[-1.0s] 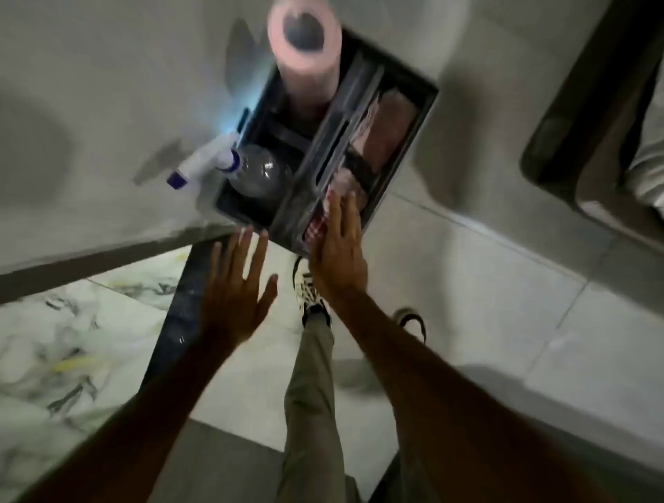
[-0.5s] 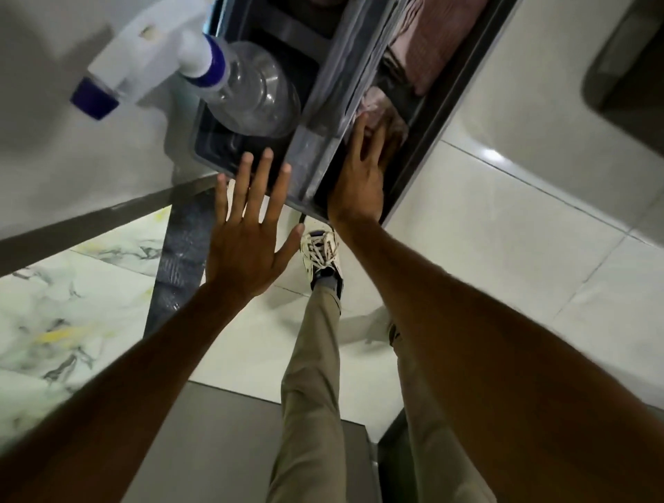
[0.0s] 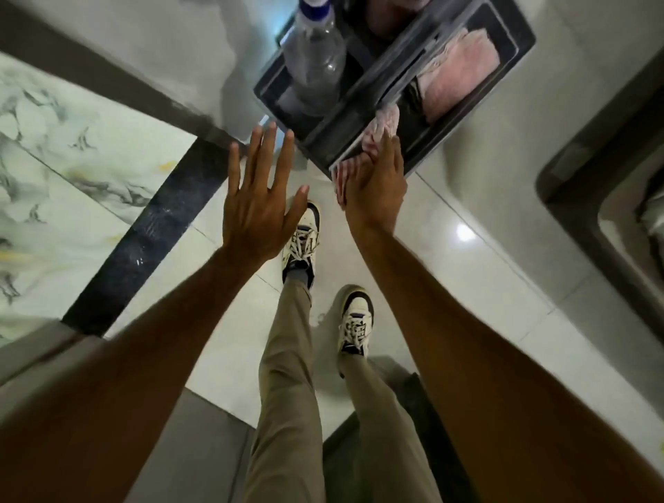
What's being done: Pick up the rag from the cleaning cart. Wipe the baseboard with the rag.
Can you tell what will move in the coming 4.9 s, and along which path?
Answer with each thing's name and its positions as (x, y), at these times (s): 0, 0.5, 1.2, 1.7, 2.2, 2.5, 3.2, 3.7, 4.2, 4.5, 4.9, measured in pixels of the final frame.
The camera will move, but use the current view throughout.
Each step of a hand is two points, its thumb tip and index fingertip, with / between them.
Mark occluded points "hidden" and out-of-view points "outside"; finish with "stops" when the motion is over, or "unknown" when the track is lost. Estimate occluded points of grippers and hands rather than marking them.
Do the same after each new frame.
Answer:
pink and white striped rag: (367, 151) (181, 255) (213, 178) (182, 205) (172, 216) (202, 168) (156, 194) (165, 198) (165, 220) (122, 272) (131, 241)
left hand: (308, 184)/(284, 134) (177, 339)/(141, 308) (211, 265)/(196, 253) (203, 262)/(186, 250) (201, 262)/(183, 250) (203, 261)/(183, 250) (199, 265)/(177, 255) (188, 289)/(166, 284) (180, 293)/(159, 294) (176, 298)/(154, 299) (165, 315)/(144, 320)
right hand: (356, 159)/(385, 129) (184, 270)/(183, 232) (214, 200)/(206, 181) (193, 222)/(185, 209) (186, 231)/(172, 220) (196, 185)/(197, 167) (160, 211)/(146, 193) (165, 217)/(160, 198) (175, 236)/(163, 222) (143, 284)/(123, 275) (141, 257)/(127, 241)

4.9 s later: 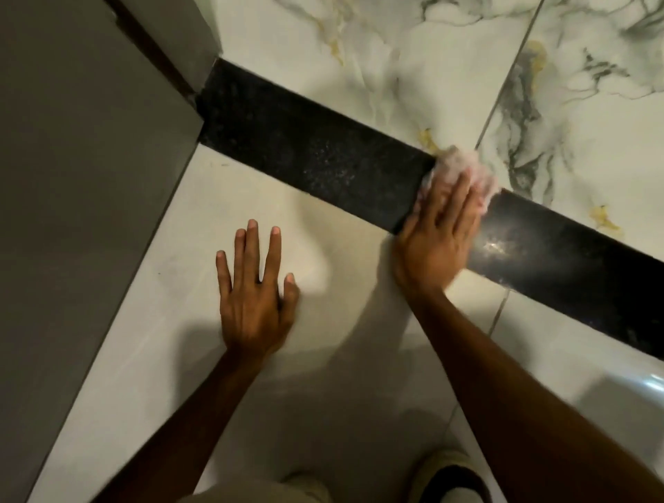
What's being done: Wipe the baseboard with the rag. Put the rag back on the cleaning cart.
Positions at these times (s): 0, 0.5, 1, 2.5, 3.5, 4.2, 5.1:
pink and white striped rag: (459, 180) (415, 190) (369, 190) (560, 287) (597, 278) (563, 428) hidden
left hand: (288, 270)/(266, 227) (281, 264)/(256, 227) (270, 251)/(244, 215) (417, 328)/(423, 277) (457, 326)/(464, 275) (576, 413)/(552, 309) unknown
right hand: (421, 202)/(453, 171) (389, 229)/(403, 193) (352, 232)/(357, 189) (522, 315)/(549, 285) (553, 303)/(590, 273) (537, 478)/(554, 401) unknown

